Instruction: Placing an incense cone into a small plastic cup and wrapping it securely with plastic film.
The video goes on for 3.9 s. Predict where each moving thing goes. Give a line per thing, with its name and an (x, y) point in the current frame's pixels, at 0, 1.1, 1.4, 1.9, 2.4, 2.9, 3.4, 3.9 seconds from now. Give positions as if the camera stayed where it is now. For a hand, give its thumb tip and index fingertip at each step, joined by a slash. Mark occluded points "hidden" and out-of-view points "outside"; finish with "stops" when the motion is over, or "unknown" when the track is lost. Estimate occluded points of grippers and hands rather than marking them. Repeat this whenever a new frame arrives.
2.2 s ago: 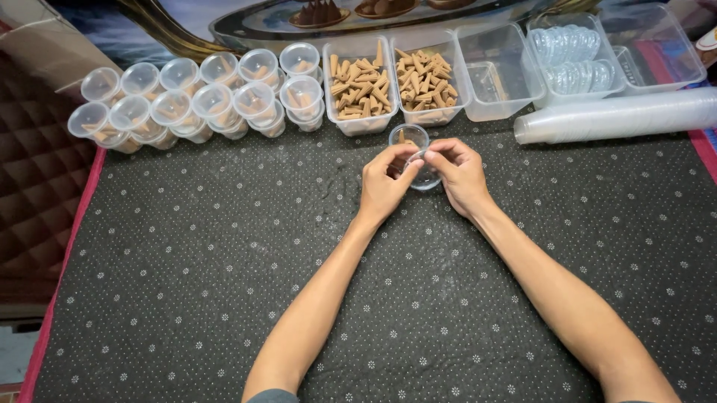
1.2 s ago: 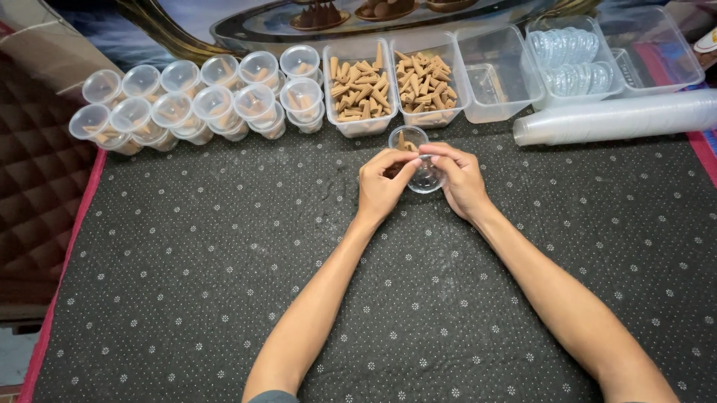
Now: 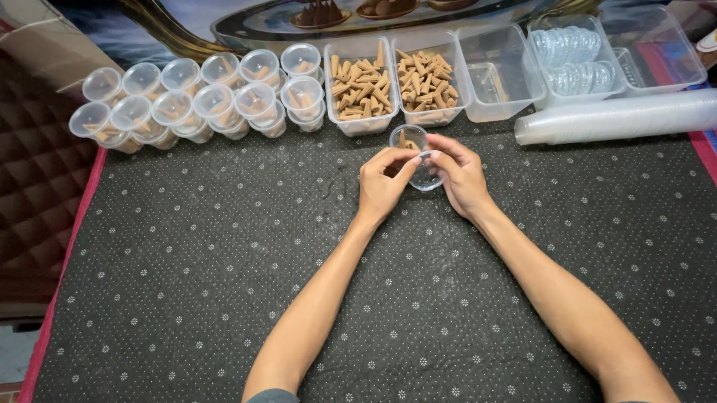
round clear plastic lid: (426, 171) (422, 168) (426, 169) (424, 168) (424, 169) (425, 170) (424, 171) (452, 151)
right hand: (429, 152)/(425, 140) (425, 154)/(427, 146) (428, 153)/(423, 140) (428, 153)/(429, 144) (426, 154)/(427, 146) (425, 155)/(425, 145) (426, 155)/(420, 146) (463, 132)/(465, 128)

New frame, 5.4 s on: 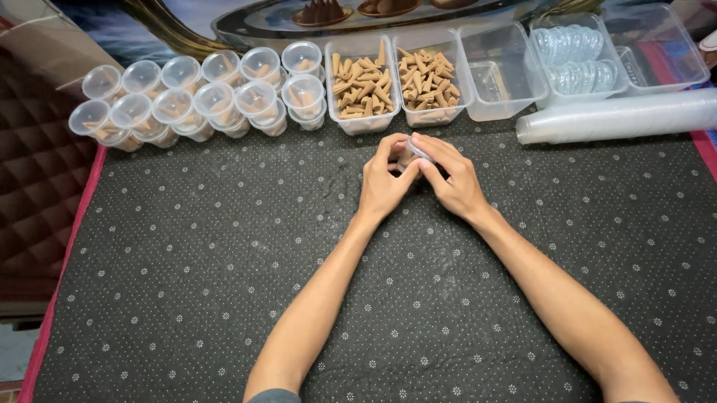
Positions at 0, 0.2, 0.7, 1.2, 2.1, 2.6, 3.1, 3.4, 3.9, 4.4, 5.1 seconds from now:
right hand: (419, 161)/(410, 139) (431, 156)/(422, 138) (430, 151)/(423, 142) (429, 153)/(428, 148) (435, 151)/(435, 153) (437, 152)/(437, 156) (435, 153)/(429, 156) (431, 155)/(428, 152) (428, 155)/(428, 152) (421, 163)/(425, 138) (412, 174)/(425, 136)

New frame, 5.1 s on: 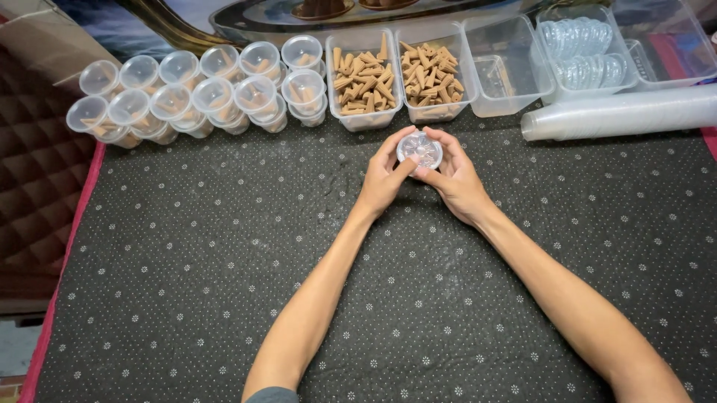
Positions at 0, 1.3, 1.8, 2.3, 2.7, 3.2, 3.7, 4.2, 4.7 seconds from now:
left hand: (419, 156)/(414, 125) (410, 145)/(409, 137) (405, 141)/(402, 133) (422, 156)/(416, 129) (406, 144)/(405, 135) (410, 147)/(404, 129) (416, 153)/(417, 136) (407, 144)/(404, 134) (412, 148)/(402, 125)

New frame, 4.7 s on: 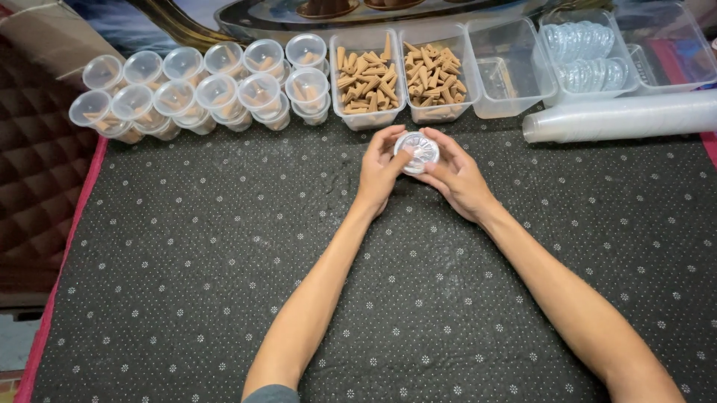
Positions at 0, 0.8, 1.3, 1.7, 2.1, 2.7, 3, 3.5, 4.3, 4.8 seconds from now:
left hand: (414, 149)/(405, 126) (418, 151)/(409, 125) (418, 150)/(417, 134) (409, 143)/(403, 129) (424, 158)/(419, 134) (414, 145)/(414, 140) (419, 153)/(410, 125) (417, 149)/(416, 136) (423, 156)/(418, 133) (410, 142)/(409, 134)
right hand: (418, 168)/(424, 131) (418, 168)/(424, 132) (414, 181)/(422, 134) (416, 167)/(422, 131) (412, 182)/(420, 132) (412, 181)/(422, 134) (415, 175)/(425, 131) (415, 179)/(423, 133) (413, 180)/(423, 131) (416, 174)/(423, 133)

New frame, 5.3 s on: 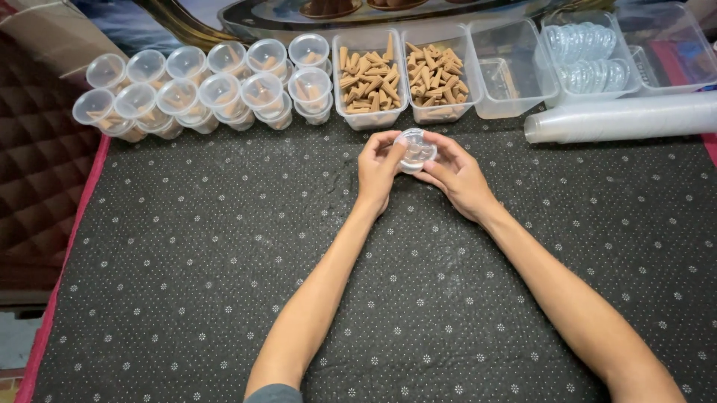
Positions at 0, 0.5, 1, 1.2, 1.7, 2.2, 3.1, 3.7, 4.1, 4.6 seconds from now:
small clear plastic cup with incense cones: (413, 154) (419, 159) (417, 164) (418, 161) (303, 157) (139, 165) (122, 161) (119, 159) stops
round clear plastic lid: (414, 149) (420, 154) (419, 161) (419, 156) (300, 150) (131, 158) (114, 155) stops
left hand: (408, 141)/(403, 131) (418, 149)/(411, 127) (410, 144)/(412, 140) (418, 147)/(416, 131) (292, 154)/(282, 134) (124, 165)/(103, 155) (105, 165)/(82, 159) (104, 162)/(81, 157) (130, 159)/(101, 155) (424, 156)/(420, 141)
right hand: (418, 163)/(422, 132) (414, 175)/(423, 132) (411, 188)/(419, 136) (410, 184)/(420, 133) (290, 174)/(299, 131) (120, 181)/(125, 146) (121, 175)/(114, 140) (117, 179)/(105, 140) (172, 180)/(159, 155) (428, 161)/(422, 140)

